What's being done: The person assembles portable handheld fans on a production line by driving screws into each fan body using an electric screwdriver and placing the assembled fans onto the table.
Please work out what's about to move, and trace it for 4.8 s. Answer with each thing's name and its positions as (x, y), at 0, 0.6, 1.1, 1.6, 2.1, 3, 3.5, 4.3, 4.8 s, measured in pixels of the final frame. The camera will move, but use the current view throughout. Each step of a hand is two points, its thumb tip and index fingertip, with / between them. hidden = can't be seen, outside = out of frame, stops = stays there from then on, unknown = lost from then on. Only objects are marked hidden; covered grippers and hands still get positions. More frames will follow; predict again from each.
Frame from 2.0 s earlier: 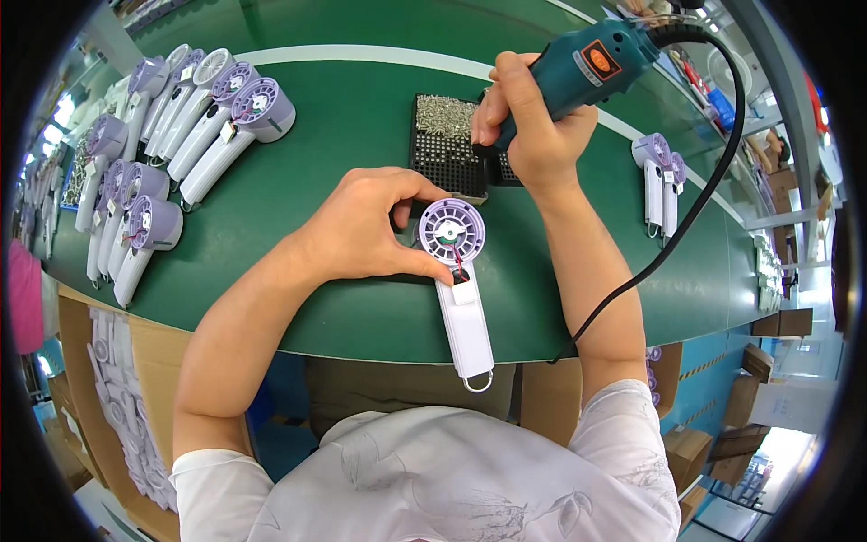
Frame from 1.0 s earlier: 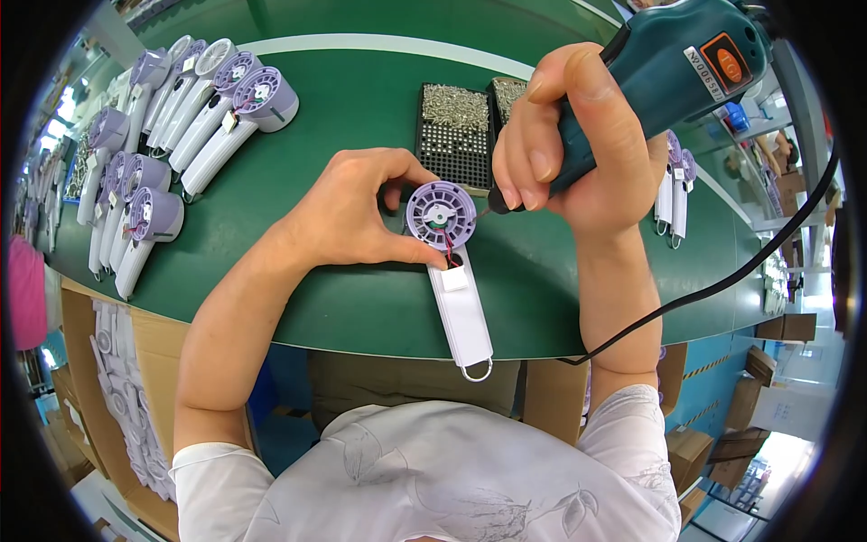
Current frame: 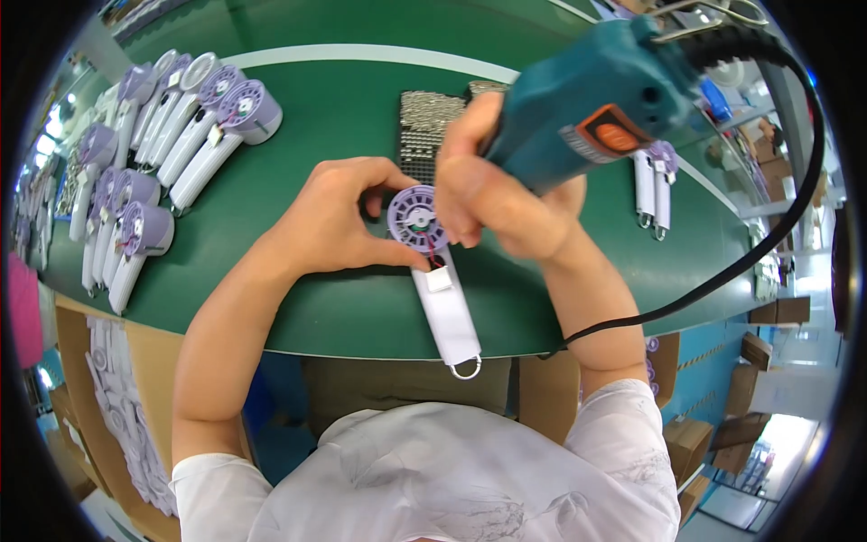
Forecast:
teal electric screwdriver: (562, 119) (547, 138) (450, 281) (669, 261) (685, 193) (743, 198) (569, 148) (557, 177) (495, 201)
white and purple handheld fan: (438, 282) (438, 263) (449, 237) (642, 242) (658, 186) (681, 196) stops
white and purple handheld fan: (134, 255) (134, 255) (134, 255) (134, 255) (134, 255) (134, 255) (139, 251) (236, 206) (353, 157)
left hand: (419, 263)/(407, 197) (422, 256)/(413, 195) (430, 247)/(405, 193) (423, 240)/(412, 202) (462, 240)/(430, 223) (446, 238)/(416, 225) (139, 263)/(119, 255) (207, 229)/(256, 212) (341, 181)/(391, 152)
right hand: (452, 161)/(457, 162) (458, 185)/(458, 172) (451, 309)/(470, 257) (648, 277)/(662, 263) (686, 209)/(695, 215) (733, 165)/(723, 161) (530, 135)/(520, 135) (499, 197)/(489, 177) (438, 257)/(429, 224)

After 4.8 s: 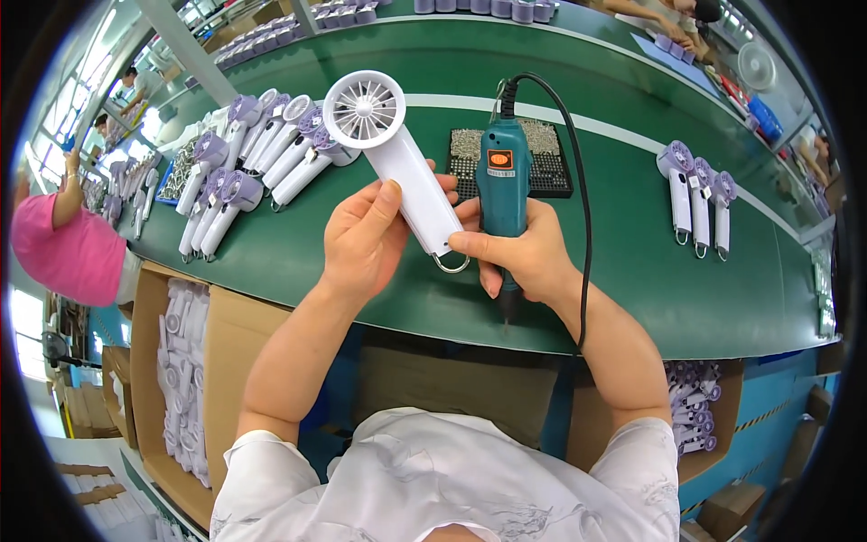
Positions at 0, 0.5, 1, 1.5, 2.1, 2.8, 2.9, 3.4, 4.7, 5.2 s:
teal electric screwdriver: (504, 201) (526, 181) (563, 79) (533, 94) (529, 97) (537, 94) (534, 97) (491, 133) (484, 146) (559, 125)
white and purple handheld fan: (402, 169) (393, 154) (423, 149) (426, 152) (425, 152) (429, 154) (428, 154) (429, 153) (444, 144) (389, 165)
left hand: (387, 178)/(426, 165) (414, 177)/(425, 185) (428, 166)/(434, 176) (431, 170)/(433, 183) (432, 171)/(434, 182) (435, 172)/(436, 187) (434, 172)/(436, 186) (437, 173)/(437, 187) (453, 173)/(447, 184) (388, 210)/(368, 205)
right hand: (455, 237)/(459, 221) (484, 188)/(485, 182) (515, 60)/(512, 71) (496, 80)/(489, 85) (498, 81)/(489, 85) (503, 75)/(499, 80) (506, 74)/(496, 79) (455, 122)/(453, 116) (441, 144)/(453, 145) (515, 105)/(510, 111)

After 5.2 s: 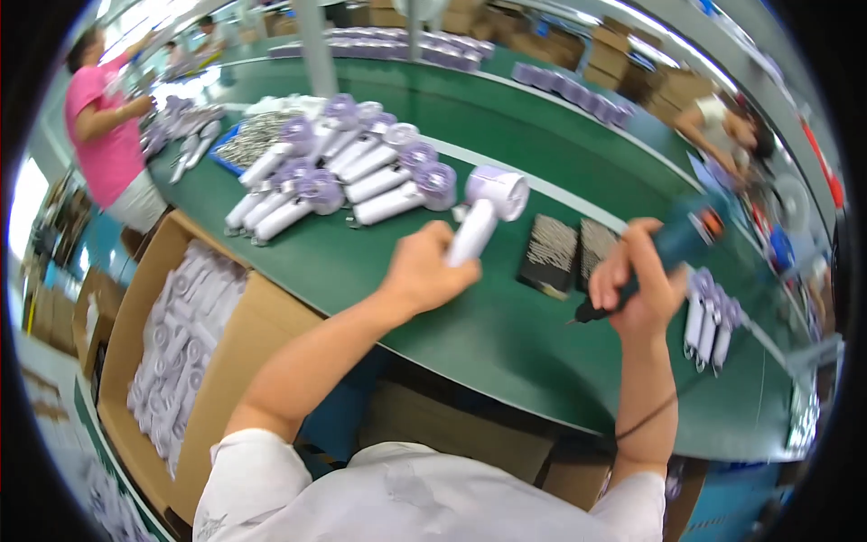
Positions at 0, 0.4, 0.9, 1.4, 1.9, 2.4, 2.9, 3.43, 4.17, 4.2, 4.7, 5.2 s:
teal electric screwdriver: (657, 257) (572, 284) (580, 292) (580, 291) (573, 289) (577, 288) (623, 272) (657, 224) (650, 224) (649, 224) (648, 232) (650, 231)
white and purple handheld fan: (480, 224) (473, 318) (517, 345) (509, 345) (513, 348) (516, 349) (524, 358) (522, 346) stops
left hand: (472, 266)/(452, 254) (450, 346)/(447, 324) (496, 372)/(491, 342) (498, 315)/(531, 271) (506, 323)/(534, 285) (511, 321)/(536, 287) (522, 334)/(548, 301) (515, 324)/(541, 293) stops
right hand: (634, 232)/(626, 233) (547, 294)/(548, 302) (558, 301)/(559, 313) (553, 300)/(557, 312) (550, 291)/(562, 316) (551, 306)/(563, 312) (598, 275)/(600, 284) (636, 196)/(624, 198) (639, 194)/(622, 204) (637, 194)/(621, 205) (621, 218)/(610, 219) (628, 208)/(618, 215)

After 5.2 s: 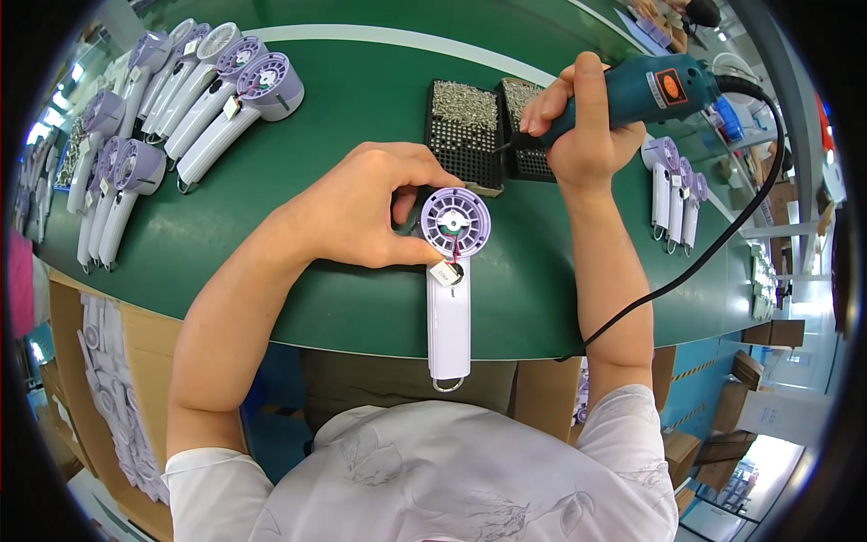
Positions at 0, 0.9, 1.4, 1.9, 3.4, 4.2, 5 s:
teal electric screwdriver: (623, 98) (660, 133) (648, 144) (639, 141) (681, 135) (664, 126) (701, 183)
white and purple handheld fan: (451, 283) (454, 282) (453, 283) (450, 283) (453, 285) hidden (481, 285)
right hand: (583, 62)/(565, 70) (698, 87)/(626, 64) (633, 100)/(542, 96) (602, 107)/(525, 109) (664, 95)/(647, 97) (638, 89)/(623, 96) (736, 155)/(703, 130)

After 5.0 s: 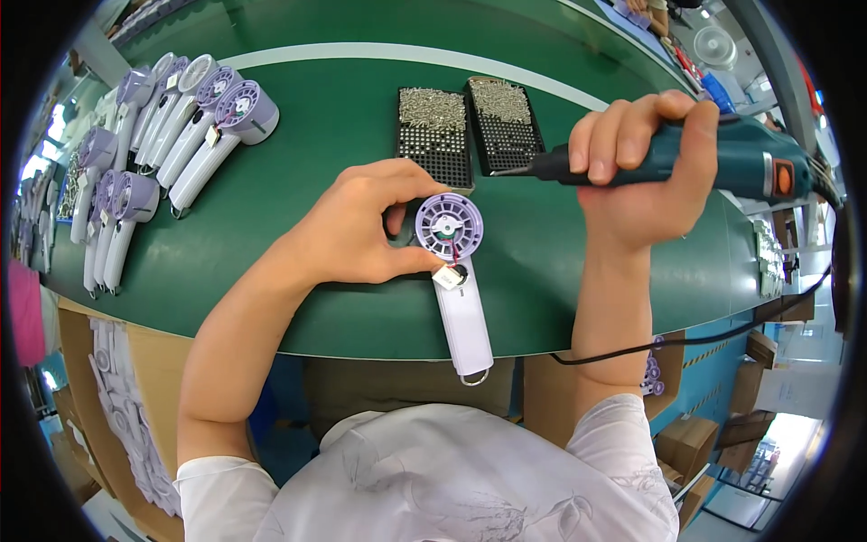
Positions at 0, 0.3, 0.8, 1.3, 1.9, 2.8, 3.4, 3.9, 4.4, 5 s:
teal electric screwdriver: (671, 156) (654, 182) (640, 180) (627, 174) (542, 84) (591, 96) (564, 71) (608, 89) (644, 132) (623, 125)
white and purple handheld fan: (459, 285) (461, 287) (461, 286) (459, 288) (455, 289) (445, 289) stops
left hand: (439, 263)/(454, 200) (438, 264)/(453, 202) (439, 266)/(450, 201) (439, 265)/(450, 203) (444, 263)/(443, 199) (423, 265)/(437, 204) stops
right hand: (707, 121)/(663, 97) (680, 144)/(621, 109) (650, 147)/(586, 128) (568, 132)/(547, 126) (430, 106)/(445, 117) (567, 52)/(547, 64) (514, 41)/(508, 59) (577, 48)/(548, 54) (644, 83)/(578, 89) (580, 93)/(524, 92)

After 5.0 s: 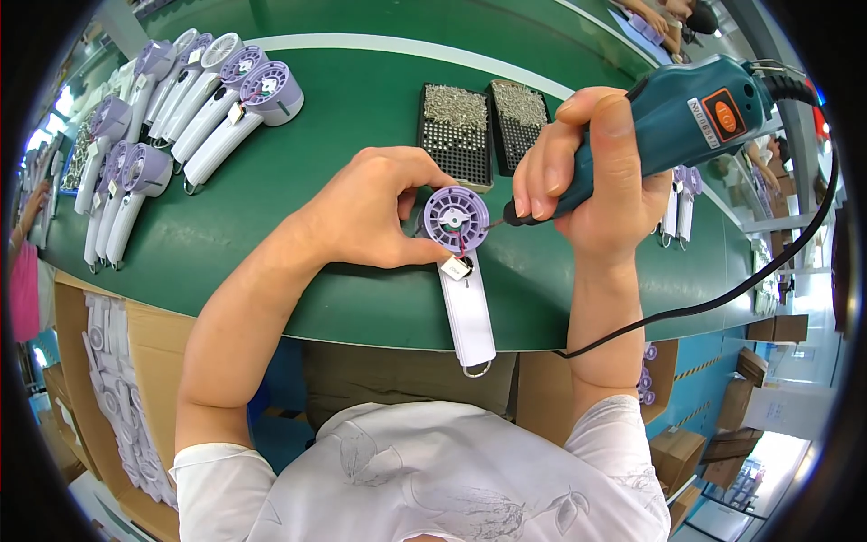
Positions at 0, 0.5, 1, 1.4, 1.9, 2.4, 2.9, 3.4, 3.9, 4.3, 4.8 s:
teal electric screwdriver: (648, 138) (604, 172) (609, 149) (516, 290) (488, 292) (635, 163) (650, 126) (585, 168) (583, 153) (555, 183) (559, 177)
white and purple handheld fan: (463, 278) (465, 283) (468, 276) (469, 305) (495, 270) (631, 177) (642, 175) stops
white and purple handheld fan: (242, 125) (242, 125) (242, 125) (242, 125) (242, 125) (242, 125) (242, 125) (250, 118) (275, 117) (415, 98) (424, 120)
left hand: (441, 254)/(453, 196) (456, 256)/(463, 198) (450, 247)/(464, 192) (435, 235)/(441, 194) (468, 261)/(468, 198) (459, 229)/(444, 199) (451, 195)/(428, 183) (244, 150)/(218, 142) (281, 150)/(265, 155) (403, 131)/(442, 128) (415, 168)/(460, 132)
right hand: (612, 105)/(561, 98) (553, 174)/(551, 176) (522, 160)/(530, 169) (505, 311)/(535, 252) (495, 314)/(519, 270) (621, 187)/(639, 192) (626, 129)/(643, 140) (544, 173)/(527, 166) (522, 180)/(517, 154) (485, 236)/(495, 161) (502, 222)/(484, 187)

